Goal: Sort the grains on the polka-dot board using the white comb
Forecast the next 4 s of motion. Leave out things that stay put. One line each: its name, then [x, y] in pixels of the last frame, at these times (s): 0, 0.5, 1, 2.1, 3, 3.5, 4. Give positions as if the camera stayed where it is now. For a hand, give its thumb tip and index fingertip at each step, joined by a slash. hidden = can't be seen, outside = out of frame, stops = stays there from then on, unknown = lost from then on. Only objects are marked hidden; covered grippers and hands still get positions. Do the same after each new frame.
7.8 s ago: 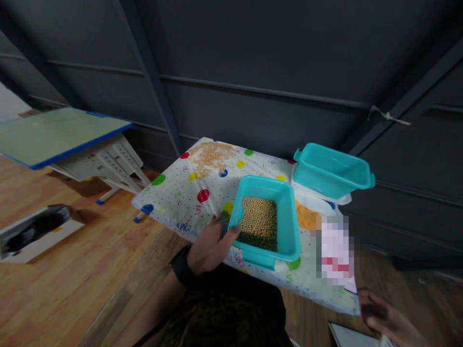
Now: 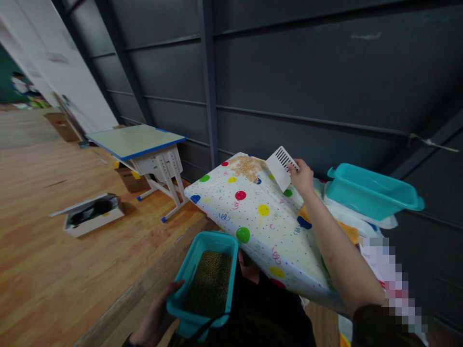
white slotted plastic comb: [281, 167] [258, 173] [251, 175] [261, 169] [268, 201] [272, 209] [281, 213]
left hand: [178, 284]/[186, 275] [181, 288]/[185, 281] [184, 286]/[188, 276] [195, 281]/[197, 280] unknown
right hand: [286, 164]/[286, 162] [270, 177]/[264, 175] [264, 176]/[259, 177] [272, 172]/[268, 171] [288, 210]/[280, 202] [292, 219]/[286, 211] [293, 216]/[291, 210]

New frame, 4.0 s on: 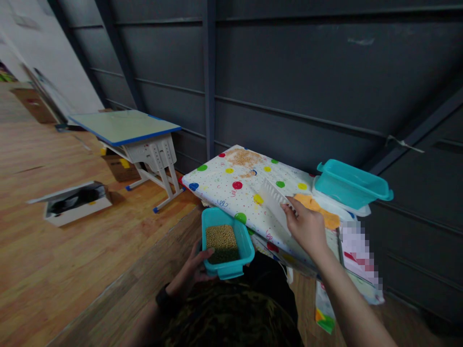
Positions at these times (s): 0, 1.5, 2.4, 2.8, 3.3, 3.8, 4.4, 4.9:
white slotted plastic comb: [275, 200] [252, 180] [249, 187] [255, 182] [260, 192] [262, 189] [251, 181] [251, 179]
right hand: [286, 203]/[284, 199] [265, 183]/[263, 180] [262, 193]/[259, 189] [267, 187]/[265, 183] [268, 191]/[268, 187] [272, 189]/[271, 185] [263, 183]/[261, 179] [261, 181]/[260, 176]

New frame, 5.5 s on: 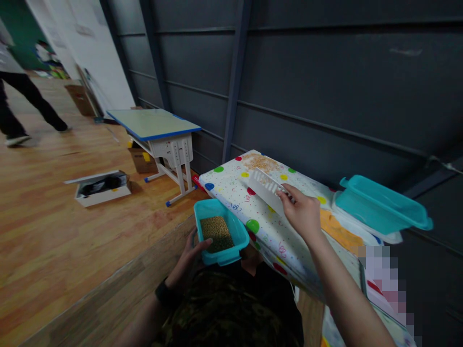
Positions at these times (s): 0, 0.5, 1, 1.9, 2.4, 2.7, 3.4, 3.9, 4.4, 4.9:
teal container of beans: [220, 232] [221, 233] [221, 235] [213, 235] [208, 236] [206, 237] [204, 228] [211, 229] [224, 242] [230, 241]
white slotted plastic comb: [266, 190] [271, 194] [287, 189] [268, 178] [269, 190] [272, 187] [261, 185] [252, 188] [261, 184] [264, 198]
right hand: [280, 191]/[277, 186] [285, 198]/[283, 194] [297, 183]/[297, 184] [282, 183]/[281, 181] [274, 189]/[274, 187] [276, 190]/[274, 193] [271, 191]/[267, 184] [264, 197]/[256, 189] [269, 191]/[265, 192] [268, 206]/[265, 211]

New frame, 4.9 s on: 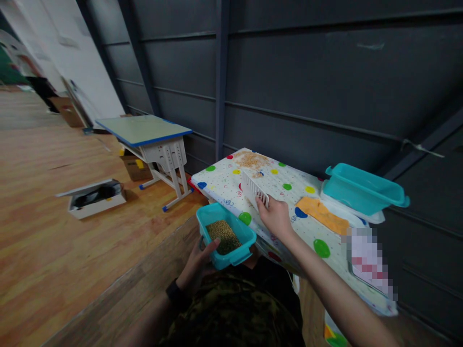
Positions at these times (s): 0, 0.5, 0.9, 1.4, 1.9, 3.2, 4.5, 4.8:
teal container of beans: [225, 235] [223, 231] [214, 227] stops
white slotted plastic comb: [254, 191] [261, 179] [247, 171] [239, 177] [240, 177] [244, 174] [245, 178] [241, 181]
left hand: [219, 238]/[214, 230] [218, 234]/[213, 227] [208, 230]/[205, 224] [206, 228]/[203, 223] [208, 229]/[205, 223] [208, 229]/[205, 224] [207, 227]/[205, 223] [207, 227]/[200, 223]
right hand: [258, 198]/[256, 204] [265, 184]/[267, 195] [256, 177]/[255, 177] [250, 183]/[245, 178] [247, 184]/[242, 181] [249, 180]/[248, 184] [251, 179]/[262, 190] [244, 184]/[257, 195]

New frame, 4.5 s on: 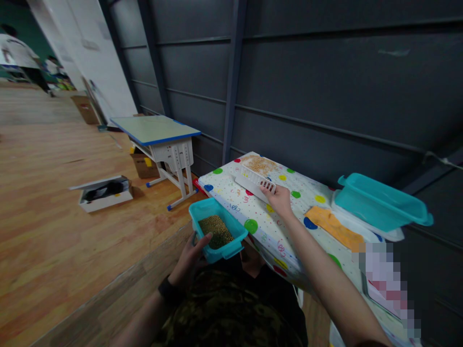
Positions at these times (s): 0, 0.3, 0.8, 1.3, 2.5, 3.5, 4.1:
white slotted plastic comb: [254, 183] [249, 187] [236, 200] [262, 182] [257, 185] [268, 181] [266, 183]
left hand: [212, 232]/[210, 226] [213, 232]/[205, 226] stops
right hand: [259, 185]/[271, 196] [253, 189]/[265, 202] [247, 203]/[250, 214] [268, 188]/[271, 197] [262, 189]/[271, 202] [275, 186]/[275, 193] [270, 187]/[277, 199]

